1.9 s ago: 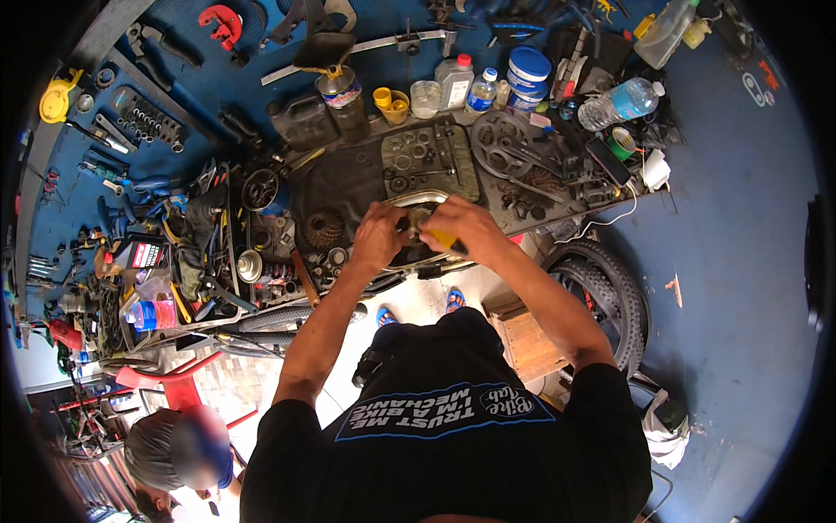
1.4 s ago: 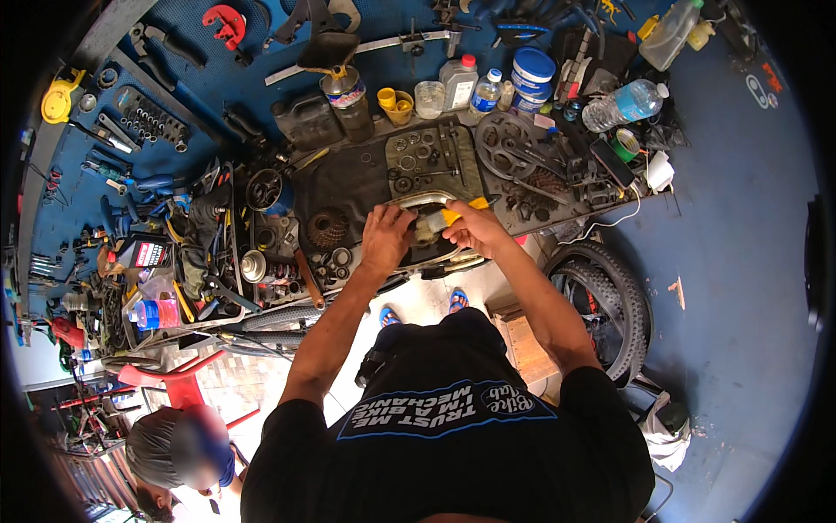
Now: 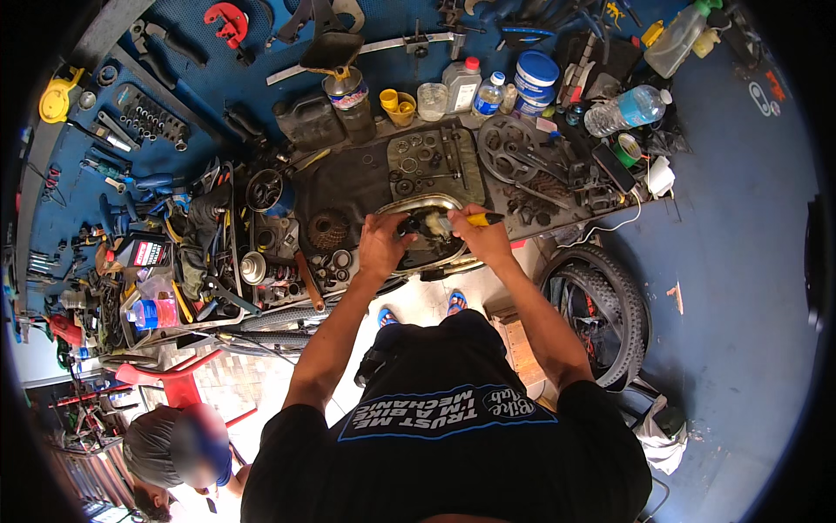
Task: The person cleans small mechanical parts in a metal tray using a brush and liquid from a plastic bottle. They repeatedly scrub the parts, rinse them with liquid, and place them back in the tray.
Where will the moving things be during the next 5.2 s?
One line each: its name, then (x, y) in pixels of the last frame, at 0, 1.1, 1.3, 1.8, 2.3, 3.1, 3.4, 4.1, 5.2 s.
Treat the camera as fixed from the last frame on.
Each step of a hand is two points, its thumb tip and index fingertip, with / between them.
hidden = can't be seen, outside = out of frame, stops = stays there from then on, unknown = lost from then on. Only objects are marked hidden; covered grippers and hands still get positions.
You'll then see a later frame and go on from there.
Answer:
yellow-handled paintbrush: (468, 221) (463, 251) (459, 252) (464, 246) (468, 227) (452, 233) (452, 233) (460, 228) (467, 239)
black cylindrical hub part: (408, 226) (414, 225) (408, 220) (374, 148) stops
small metal hub fitting: hidden hidden hidden hidden hidden (410, 226) (409, 225) (410, 224) (435, 224)
left hand: (414, 240)/(403, 216) (419, 232)/(412, 209) (415, 231)/(406, 209) (375, 158)/(367, 140) (417, 245)/(419, 226) (407, 229)/(408, 218) (407, 228)/(406, 217) (407, 230)/(409, 216) (430, 230)/(435, 220)
right hand: (446, 218)/(452, 225) (452, 250)/(452, 243) (449, 254)/(450, 248) (452, 249)/(454, 242) (458, 226)/(460, 220) (433, 225)/(434, 224) (432, 230)/(432, 224) (443, 229)/(446, 224) (456, 237)/(462, 230)

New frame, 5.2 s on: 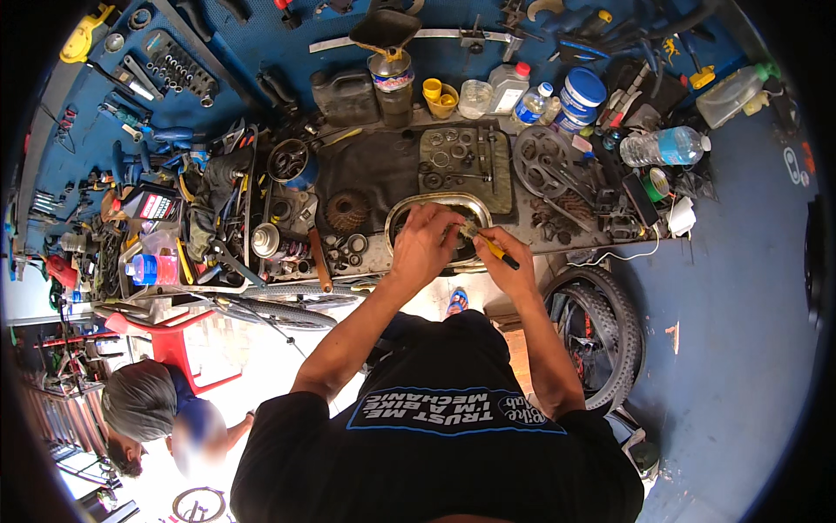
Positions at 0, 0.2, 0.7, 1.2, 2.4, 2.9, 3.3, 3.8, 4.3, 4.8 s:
yellow-handled paintbrush: (487, 245) (481, 249) (487, 254) (486, 251) (473, 222) (480, 232) (473, 230) (486, 237) (490, 247) (504, 238)
small metal hub fitting: (458, 225) (445, 234) (414, 184) (391, 171) hidden hidden hidden hidden hidden hidden
small metal hub fitting: hidden hidden hidden hidden (428, 208) (430, 207) (433, 211) (438, 210) (434, 185) hidden
left hand: (452, 230)/(459, 220) (443, 239)/(447, 230) (413, 187)/(414, 181) (386, 177)/(390, 170) (427, 216)/(431, 201) (422, 210)/(427, 201) (432, 224)/(433, 206) (433, 217)/(436, 205) (427, 192)/(430, 184) (425, 201)/(433, 187)
right hand: (477, 241)/(483, 234) (472, 247)/(477, 240) (477, 251)/(484, 246) (475, 248)/(483, 243) (449, 214)/(451, 213) (466, 227)/(471, 226) (458, 223)/(461, 219) (471, 231)/(477, 230) (478, 242)/(484, 238) (492, 229)/(497, 225)

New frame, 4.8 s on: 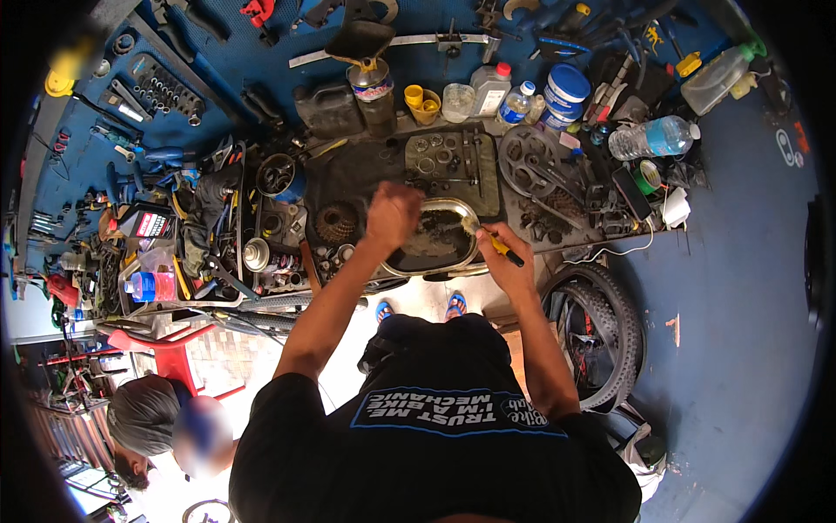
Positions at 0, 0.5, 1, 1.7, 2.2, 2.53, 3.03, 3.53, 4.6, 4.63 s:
yellow-handled paintbrush: (492, 241) (482, 237) (478, 236) (468, 240) (467, 241) (464, 242) (465, 235) (469, 237) stops
small dark metal nut: hidden hidden hidden hidden (411, 247) (412, 232) (418, 223) stops
left hand: (413, 208)/(420, 193) (443, 277)/(440, 248) (418, 281)/(422, 258) (399, 278)/(403, 268) (405, 251)/(411, 243) (408, 232)/(412, 229) (415, 228)/(420, 217) (417, 229)/(423, 218) (423, 229)/(421, 207) (423, 229)/(421, 208)
right hand: (480, 233)/(485, 228) (469, 231)/(475, 225) (465, 232)/(472, 226) (454, 238)/(463, 230) (455, 241)/(464, 235) (453, 242)/(462, 236) (445, 229)/(448, 223) (452, 235)/(458, 228) stops

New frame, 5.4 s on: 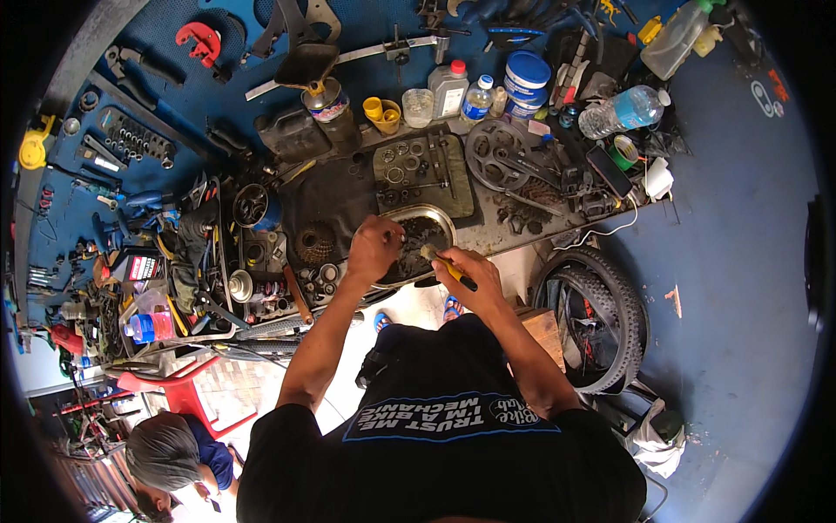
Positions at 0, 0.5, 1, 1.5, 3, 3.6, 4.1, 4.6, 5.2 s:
yellow-handled paintbrush: (448, 267) (442, 265) (446, 277) (445, 253) (423, 262) stops
small dark bolt: hidden hidden (492, 207) (416, 221) (400, 240) (400, 240) (407, 240) (407, 241) (401, 243)
dirty white toothbrush: (533, 203) (533, 203) (533, 203) (533, 203) hidden (520, 211) (528, 208) (516, 216) (552, 147)
left hand: (395, 232)/(398, 227) (450, 207)/(453, 200) (494, 210)/(483, 208) (415, 222)/(415, 214) (402, 246)/(396, 240) (400, 246)/(395, 242) (410, 246)/(403, 240) (410, 246)/(403, 240) (402, 250)/(395, 244)
right hand: (435, 265)/(442, 259) (432, 268)/(439, 259) (436, 277)/(439, 265) (434, 253)/(442, 248) (524, 207)/(522, 201) (524, 218)/(526, 208) (526, 188)/(532, 182) (523, 225)/(529, 217) (536, 176)/(549, 175)

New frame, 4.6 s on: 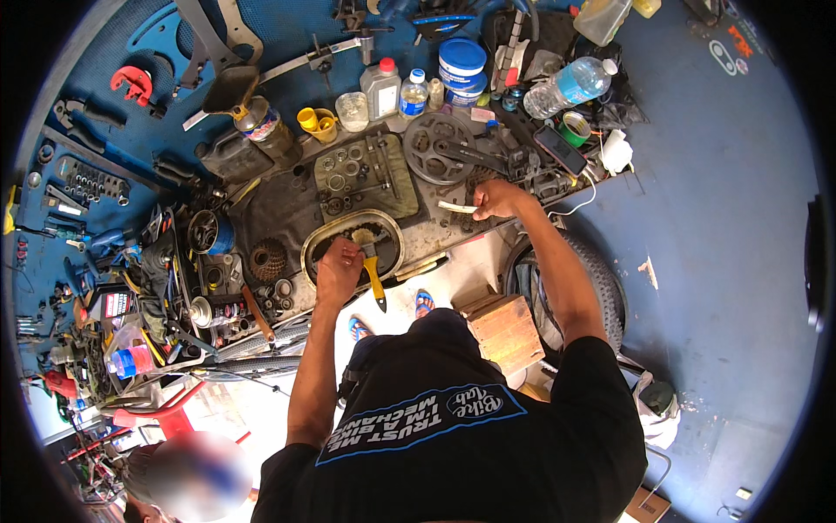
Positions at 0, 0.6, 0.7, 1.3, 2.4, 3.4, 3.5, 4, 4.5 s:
small dark bolt: (357, 250) (350, 253) (350, 253) (350, 250) (318, 260) (320, 258) (320, 257) (352, 258) (353, 247)
dirty white toothbrush: (465, 209) (492, 133) (495, 124) stops
handful of dark derailleur parts: (465, 215) (465, 215) (465, 215) (485, 199) (329, 252) (344, 256) (344, 256) hidden hidden
left hand: (360, 254)/(353, 249) (353, 259)/(345, 253) (352, 259)/(345, 253) (354, 255)/(348, 250) (320, 262)/(316, 259) (322, 260)/(316, 256) (322, 261)/(316, 257) (355, 268)/(350, 259) (356, 259)/(351, 250)
right hand: (475, 218)/(480, 208) (482, 166)/(496, 163) (485, 189)/(502, 186) (481, 200)/(499, 196) (338, 251)/(332, 240) (468, 207)/(474, 203) (462, 207)/(468, 203) (385, 216)/(386, 208) (470, 222)/(484, 210)

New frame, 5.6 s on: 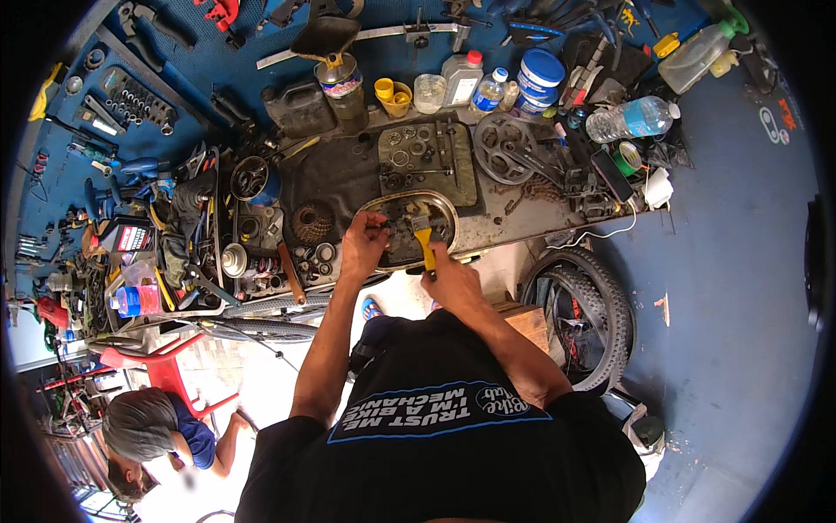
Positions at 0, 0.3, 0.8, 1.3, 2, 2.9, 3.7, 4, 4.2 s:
yellow-handled paintbrush: (423, 238) (443, 218) (433, 240) (431, 235) (439, 238) (446, 234) (440, 244) stops
right hand: (426, 276)/(436, 249) (459, 232)/(460, 213) (435, 243)/(437, 227) (419, 224)/(424, 225) (425, 225)/(432, 230) (434, 224)/(443, 227) (422, 231)/(430, 234) stops

